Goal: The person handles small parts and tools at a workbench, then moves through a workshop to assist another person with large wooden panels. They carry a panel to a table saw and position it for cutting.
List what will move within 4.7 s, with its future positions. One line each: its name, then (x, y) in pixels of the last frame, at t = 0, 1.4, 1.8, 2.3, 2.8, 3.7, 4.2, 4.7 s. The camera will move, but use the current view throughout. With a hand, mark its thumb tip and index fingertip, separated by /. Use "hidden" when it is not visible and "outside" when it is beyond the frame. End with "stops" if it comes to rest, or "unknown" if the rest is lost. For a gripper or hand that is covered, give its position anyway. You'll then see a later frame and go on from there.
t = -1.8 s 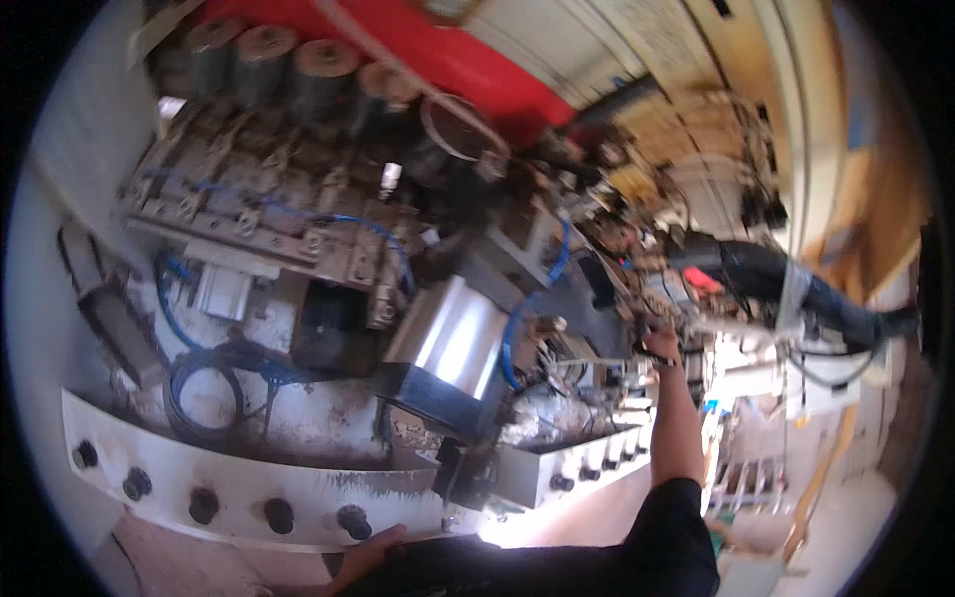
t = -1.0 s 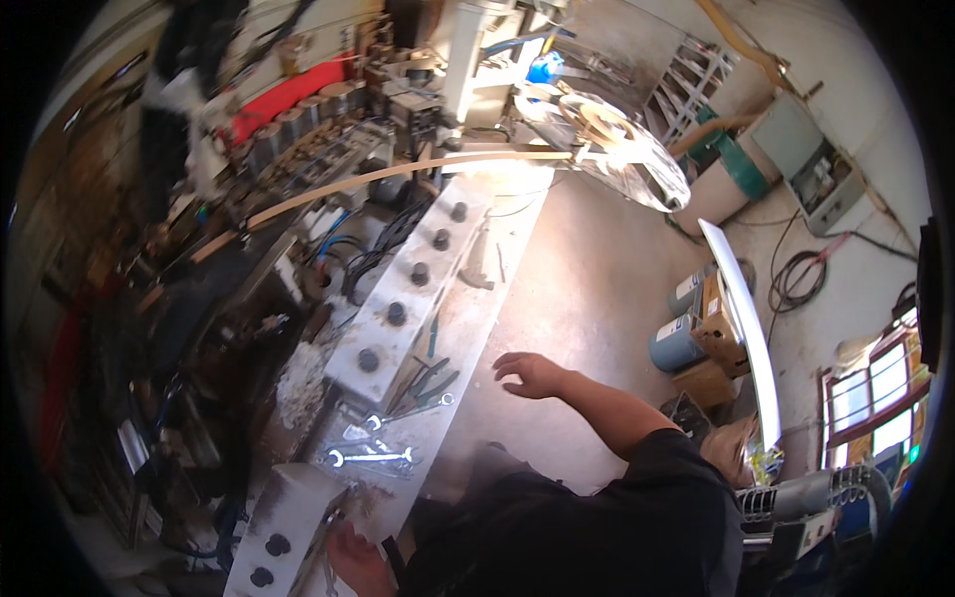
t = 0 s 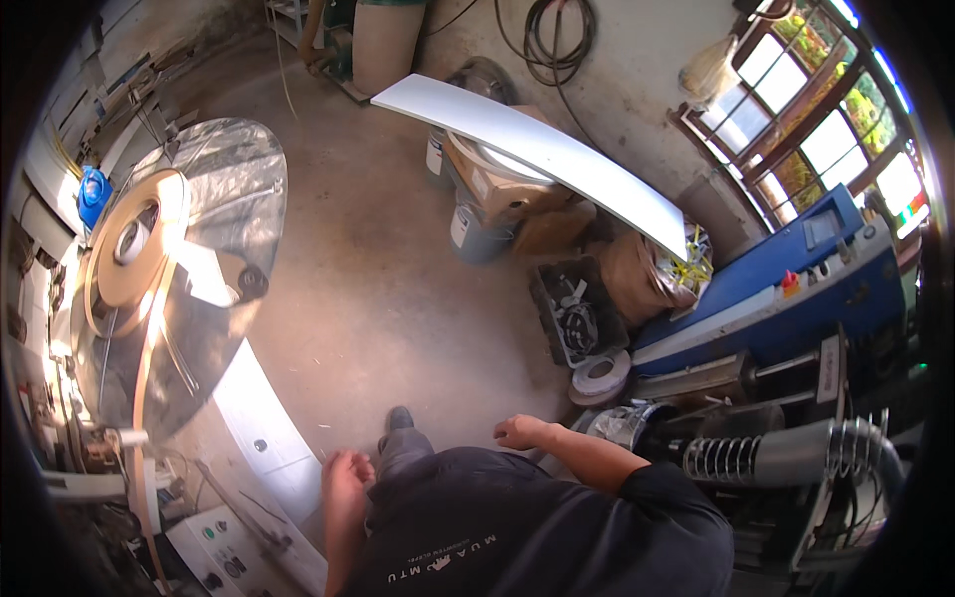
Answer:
left hand: (345, 449)/(355, 453) (314, 132)/(307, 139) (304, 57)/(303, 53) (224, 137)/(217, 147) (248, 102)/(249, 108) (226, 77)/(229, 80) (235, 65)/(238, 68) (205, 77)/(207, 80)
right hand: (498, 440)/(495, 436) outside (332, 52)/(331, 44) (296, 34)/(294, 32) (269, 34)/(267, 34) (242, 25)/(241, 27) (218, 29)/(216, 31) (188, 45)/(185, 49)

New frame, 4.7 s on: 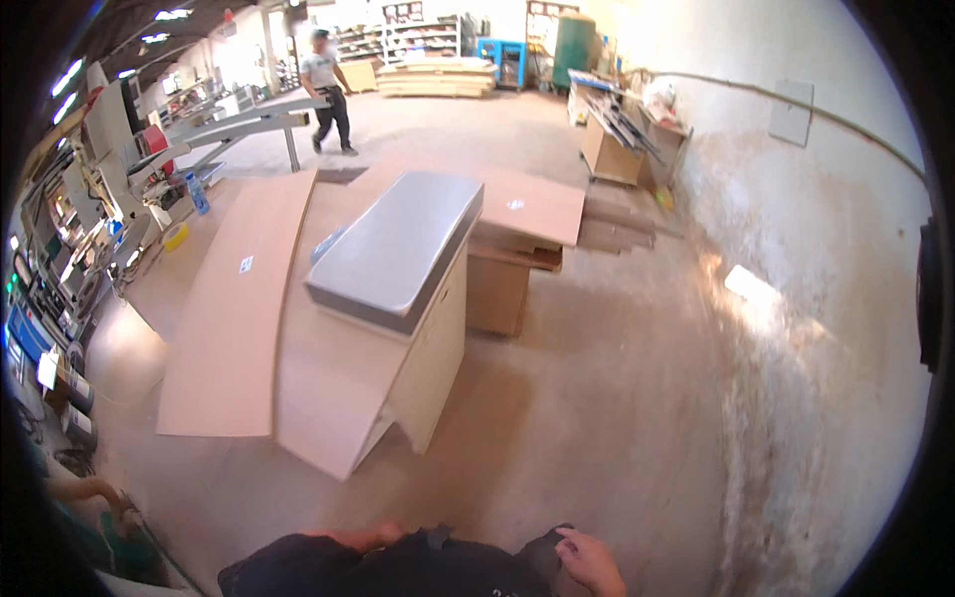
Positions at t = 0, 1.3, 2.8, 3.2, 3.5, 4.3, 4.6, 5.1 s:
left hand: (407, 535)/(404, 536) (622, 353)/(616, 360) (610, 371)/(608, 382) (608, 384)/(609, 395) stops
right hand: (557, 545)/(559, 526) (711, 368)/(709, 373) (676, 322)/(673, 325) stops

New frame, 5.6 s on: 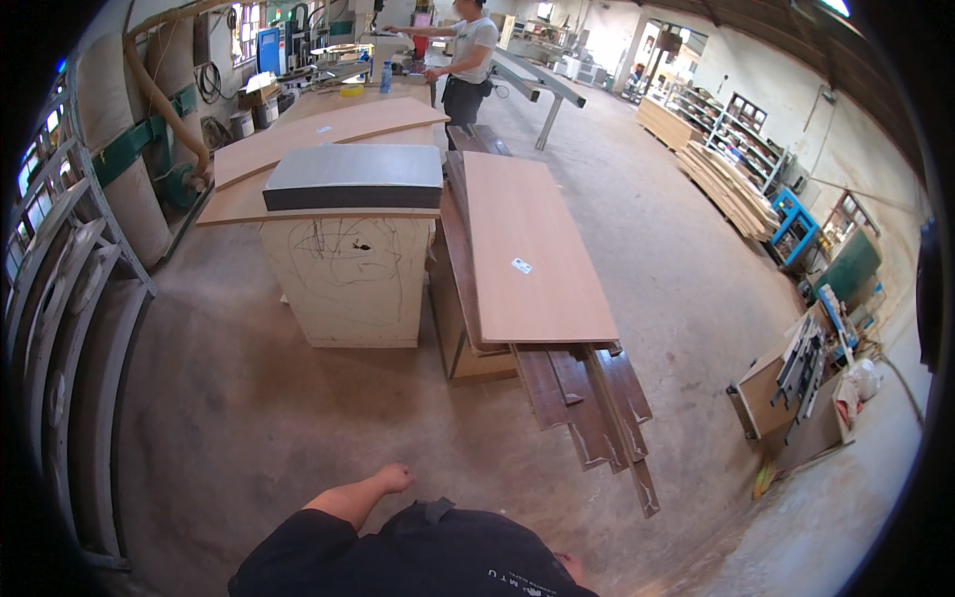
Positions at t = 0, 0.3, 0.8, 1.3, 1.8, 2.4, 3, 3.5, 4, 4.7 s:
left hand: (414, 479)/(408, 483) (409, 483)/(401, 485) (384, 496)/(379, 496) (344, 140)/(336, 125) (346, 264)/(352, 267) (250, 232)/(248, 228) (113, 236)/(86, 257) (124, 225)/(128, 222) (204, 81)/(214, 89) (182, 101)/(192, 99)
right hand: (554, 555)/(551, 555) (552, 554)/(551, 552) (532, 531)/(529, 529) (475, 470)/(473, 468) (446, 425)/(443, 421) (425, 194)/(425, 182) (442, 192)/(445, 185) (422, 199)/(427, 187) stops

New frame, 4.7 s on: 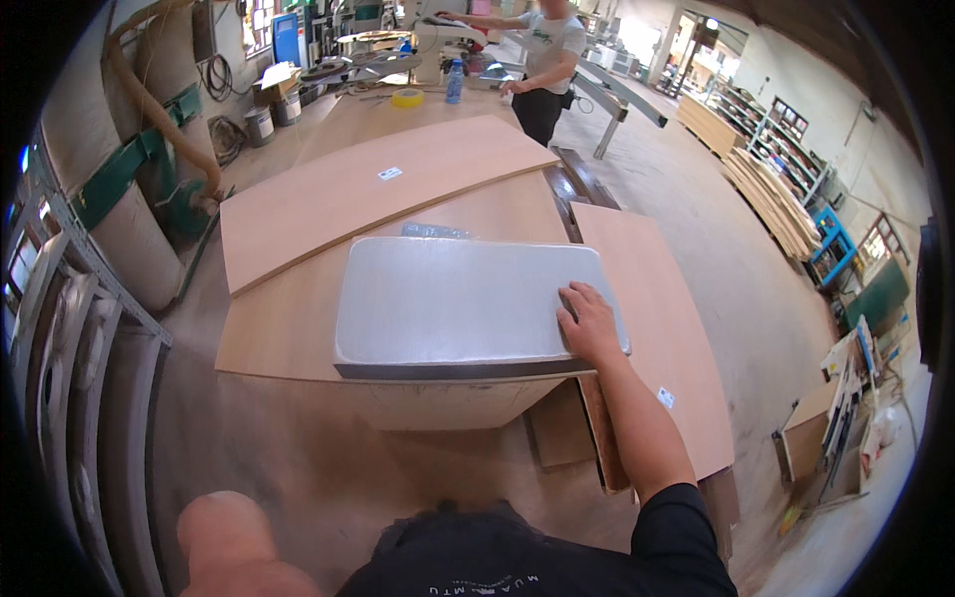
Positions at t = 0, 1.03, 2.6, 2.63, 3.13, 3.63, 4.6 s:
right hand: (561, 311)/(564, 291) (565, 311)/(564, 288) (43, 238)/(46, 213) (44, 233)/(47, 209) (145, 171)/(149, 156) (378, 185)/(405, 180) (396, 189)/(415, 185)

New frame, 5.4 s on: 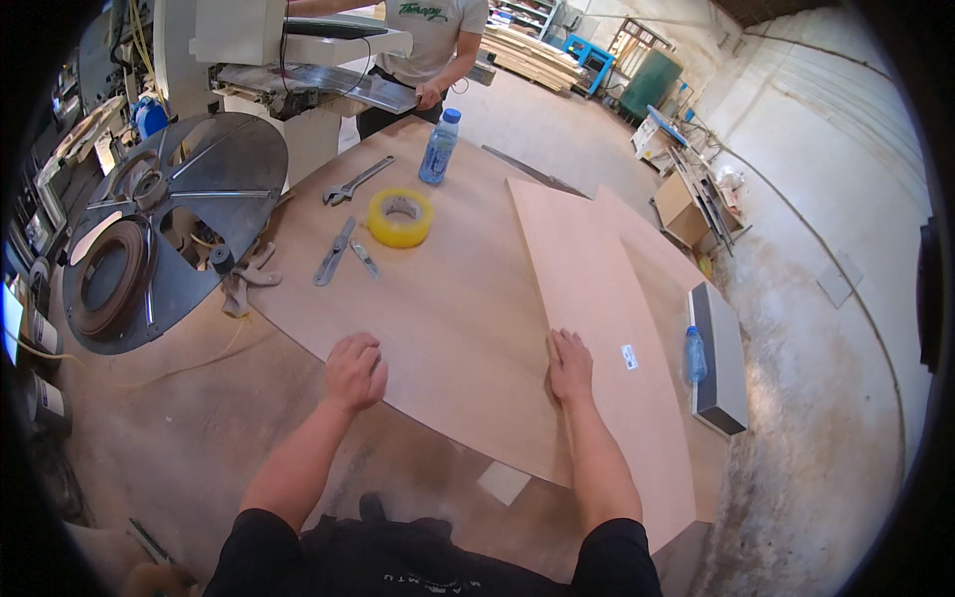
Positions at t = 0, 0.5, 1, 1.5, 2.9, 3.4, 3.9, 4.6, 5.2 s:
left hand: (380, 361)/(377, 359) (381, 361)/(378, 358) (383, 365)/(377, 356) (399, 386)/(393, 356) unknown
right hand: (558, 359)/(556, 332) (556, 358)/(561, 331) (568, 352)/(579, 336) (575, 356)/(591, 340) (158, 143)/(145, 130) (56, 217)/(50, 217) (89, 177)/(85, 176) (84, 172)/(82, 171) (85, 163)/(84, 161)

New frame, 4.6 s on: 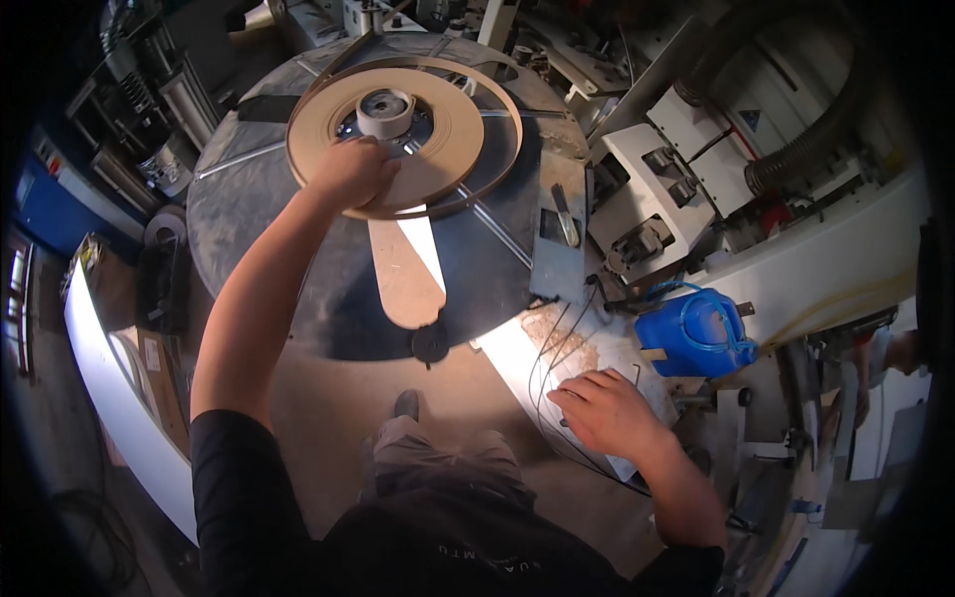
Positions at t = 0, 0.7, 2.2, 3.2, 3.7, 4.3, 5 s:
short tan edge-banding strip: hidden (418, 66) (425, 86) (415, 58) (415, 58) (430, 110) (312, 99)
left hand: (390, 165)/(381, 165) (374, 82)/(380, 102) (381, 101)/(363, 113) (402, 69)/(402, 81) (403, 65)/(401, 78) (411, 113)/(424, 106) (338, 142)/(334, 117)
right hand: (574, 414)/(560, 397) (563, 367)/(549, 350) (529, 433)/(528, 418) (533, 441)/(535, 420) (532, 444)/(534, 427) (528, 450)/(531, 431) (525, 428)/(525, 411)

